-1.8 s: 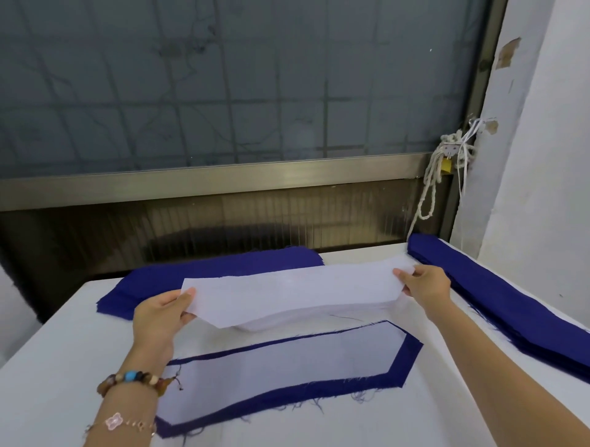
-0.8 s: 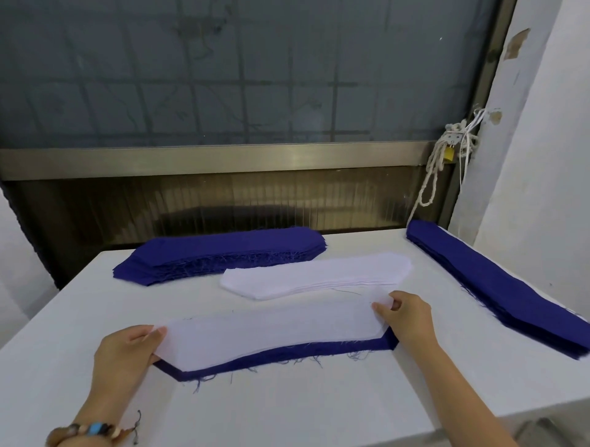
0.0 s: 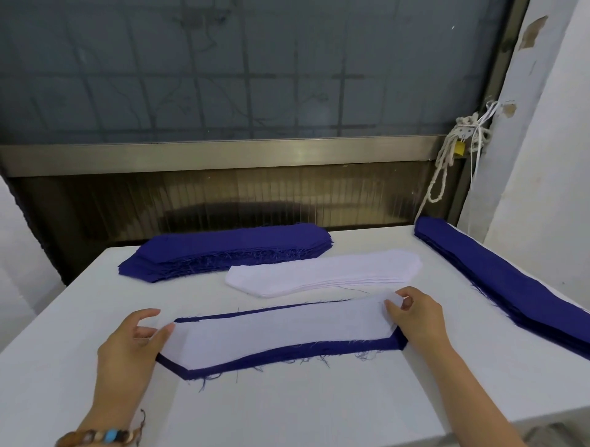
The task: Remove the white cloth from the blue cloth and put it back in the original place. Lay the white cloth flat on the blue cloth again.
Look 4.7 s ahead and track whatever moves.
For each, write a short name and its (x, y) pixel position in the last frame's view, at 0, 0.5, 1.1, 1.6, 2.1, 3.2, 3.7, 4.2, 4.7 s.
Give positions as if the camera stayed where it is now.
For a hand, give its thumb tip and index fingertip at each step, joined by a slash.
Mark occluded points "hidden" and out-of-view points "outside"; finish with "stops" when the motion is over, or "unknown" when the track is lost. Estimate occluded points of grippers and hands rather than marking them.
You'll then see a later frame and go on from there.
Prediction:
left hand: (169, 322)/(161, 314) (165, 332)/(169, 331) (168, 339)/(169, 330) (181, 339)/(184, 332) (175, 311)/(185, 310) (175, 244)/(157, 237) (175, 246)/(159, 234) (180, 253)/(181, 243) (194, 245)/(191, 240)
right hand: (389, 300)/(394, 302) (396, 303)/(400, 307) (400, 301)/(399, 295) (382, 301)/(385, 304) (330, 296)/(327, 298) (225, 242)/(230, 240) (224, 243)/(227, 241) (225, 243)/(232, 230) (226, 242)/(222, 217)

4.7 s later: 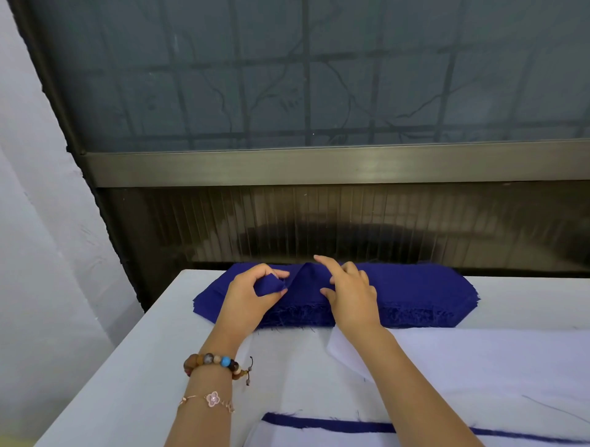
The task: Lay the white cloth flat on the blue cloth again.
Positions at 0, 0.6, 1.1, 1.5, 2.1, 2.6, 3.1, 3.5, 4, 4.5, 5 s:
blue cloth strip: (348, 284) (339, 282) (332, 281) (338, 280) (340, 282) (355, 277) (399, 333) (436, 412) outside outside outside
left hand: (286, 287)/(283, 281) (249, 270)/(240, 258) (236, 270)/(228, 266) (231, 272)/(228, 268) (230, 282)/(234, 265) (239, 278)/(238, 258) (248, 332)/(246, 306) (255, 401)/(254, 368) outside/(266, 419) outside/(269, 420) outside/(267, 426)
right hand: (324, 283)/(321, 249) (353, 273)/(357, 263) (422, 275)/(426, 274) (447, 262)/(449, 264) (457, 272)/(462, 279) (481, 267)/(486, 273) (568, 329)/(574, 342) outside outside outside outside

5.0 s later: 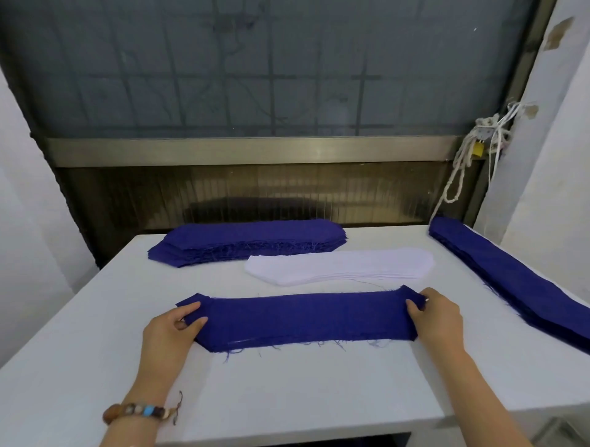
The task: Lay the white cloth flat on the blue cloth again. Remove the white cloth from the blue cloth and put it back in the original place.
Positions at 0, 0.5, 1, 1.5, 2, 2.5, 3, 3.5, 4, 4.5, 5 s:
blue cloth strip: (304, 317) (303, 318) (303, 318) (303, 319) (301, 318) (307, 330) stops
left hand: (202, 318)/(199, 303) (198, 319)/(195, 308) (200, 323)/(190, 307) (190, 325)/(188, 311) (196, 324)/(200, 308) (216, 290)/(216, 299) (279, 257)/(269, 248) (271, 260)/(261, 251) (271, 260)/(266, 252) (275, 267)/(276, 261) (279, 260)/(289, 261)
right hand: (414, 301)/(421, 308) (413, 296)/(421, 304) (422, 300)/(425, 303) (426, 300)/(426, 304) (406, 295)/(405, 295) (402, 285)/(400, 289) (365, 256)/(366, 256) (354, 261)/(361, 259) (363, 259)/(362, 258) (364, 259)/(362, 258) (362, 259)/(360, 231)

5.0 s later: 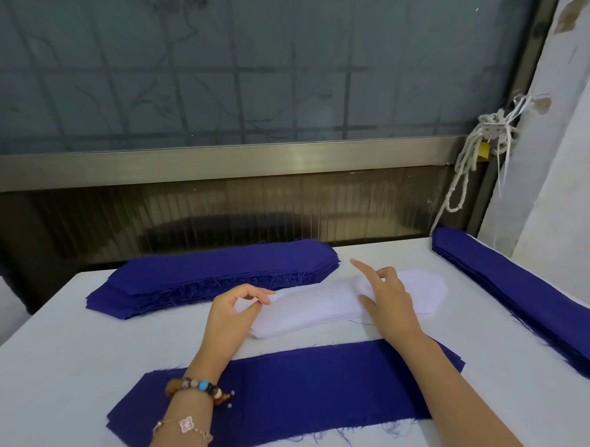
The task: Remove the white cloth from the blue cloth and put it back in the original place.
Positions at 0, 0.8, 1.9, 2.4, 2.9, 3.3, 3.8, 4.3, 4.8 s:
white cloth strip: (334, 299) (328, 300) (318, 300) (308, 310) (296, 366) (295, 377) stops
left hand: (257, 303)/(269, 307) (236, 298)/(237, 292) (197, 304)/(205, 295) (177, 312)/(170, 297) (155, 373)/(154, 361) (154, 389)/(156, 373) (150, 392)/(155, 375) (147, 394)/(149, 372) (131, 400)/(145, 373)
right hand: (361, 291)/(356, 257) (409, 284)/(411, 281) (418, 270)/(425, 269) (418, 287)/(425, 292) (426, 326)/(432, 331) (425, 337)/(428, 343) (431, 346)/(428, 331) (433, 347)/(429, 331) (437, 349)/(428, 339)

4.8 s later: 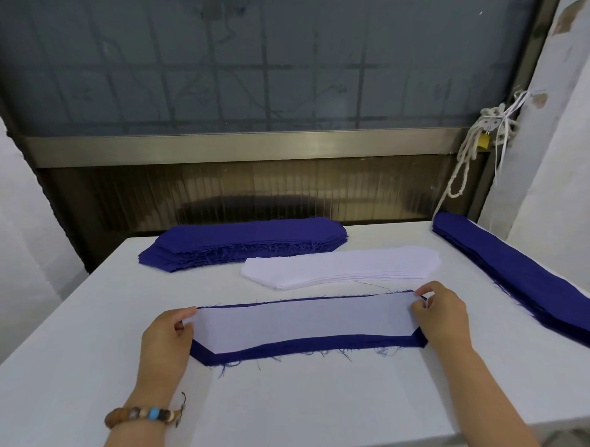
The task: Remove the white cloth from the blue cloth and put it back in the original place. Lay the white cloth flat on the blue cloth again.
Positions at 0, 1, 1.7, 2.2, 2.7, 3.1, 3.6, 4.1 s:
left hand: (183, 325)/(192, 308) (191, 317)/(200, 309) (272, 263)/(260, 253) (267, 262)/(256, 253) (271, 267)/(269, 264) (273, 260)/(273, 250) (269, 255)/(271, 242) (268, 264)/(278, 260)
right hand: (425, 303)/(418, 297) (419, 295)/(411, 291) (355, 260)/(357, 262) (344, 262)/(353, 259) (344, 262)/(354, 259) (345, 262)/(354, 260) (346, 261)/(354, 258) (346, 263)/(336, 237)

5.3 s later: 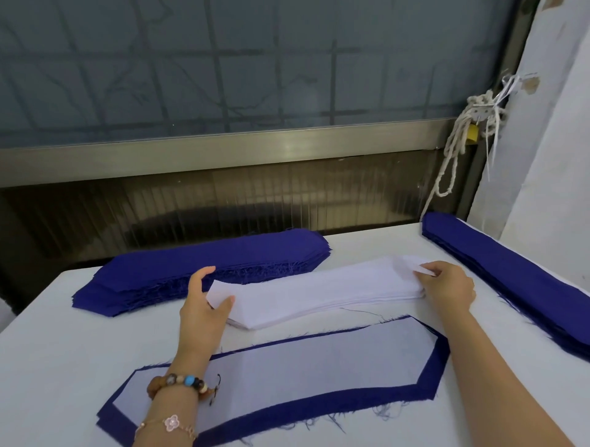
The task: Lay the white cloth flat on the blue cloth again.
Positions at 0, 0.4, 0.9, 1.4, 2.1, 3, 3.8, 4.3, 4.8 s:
white cloth strip: (323, 288) (322, 287) (318, 274) (295, 294) (281, 352) (285, 357) stops
left hand: (231, 297)/(213, 267) (223, 299)/(231, 287) (217, 294)/(213, 277) (165, 314)/(164, 293) (156, 384)/(150, 351) (159, 404)/(150, 363) (130, 392)/(134, 375) (127, 398)/(132, 377) (136, 397)/(145, 366)
right hand: (419, 268)/(420, 269) (426, 260)/(428, 279) (422, 252)/(424, 271) (408, 271)/(411, 289) (422, 333)/(442, 352) (416, 342)/(434, 354) (426, 332)/(431, 339) (429, 331)/(431, 337) (413, 331)/(403, 328)

